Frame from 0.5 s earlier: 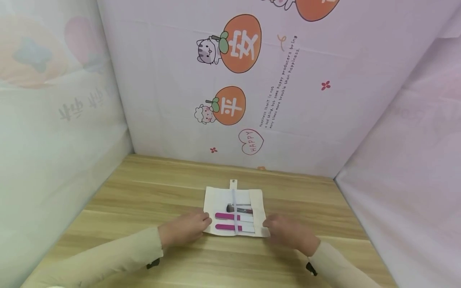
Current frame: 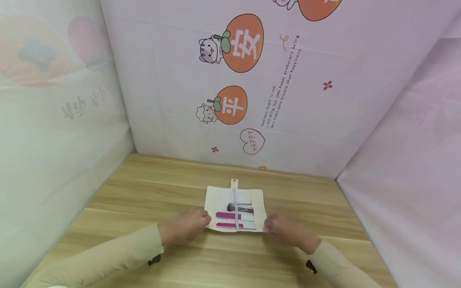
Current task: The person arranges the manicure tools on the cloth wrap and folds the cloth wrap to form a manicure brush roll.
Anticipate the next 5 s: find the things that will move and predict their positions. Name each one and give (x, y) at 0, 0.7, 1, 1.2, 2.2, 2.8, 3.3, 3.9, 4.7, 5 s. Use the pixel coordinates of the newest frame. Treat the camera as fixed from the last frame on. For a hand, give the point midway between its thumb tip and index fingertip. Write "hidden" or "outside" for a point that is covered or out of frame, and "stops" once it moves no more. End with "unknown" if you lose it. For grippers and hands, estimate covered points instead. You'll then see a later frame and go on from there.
white cloth brush roll: (235, 210) (235, 206) (236, 206) (235, 206) (236, 205) (235, 205) (235, 201) stops
left hand: (211, 226) (211, 216) (211, 209) (212, 207) (213, 210) (211, 218) (212, 208) (210, 198) (216, 196) (216, 198)
right hand: (274, 232) (275, 219) (273, 214) (272, 214) (271, 212) (269, 220) (269, 208) (268, 196) (267, 197) (262, 189)

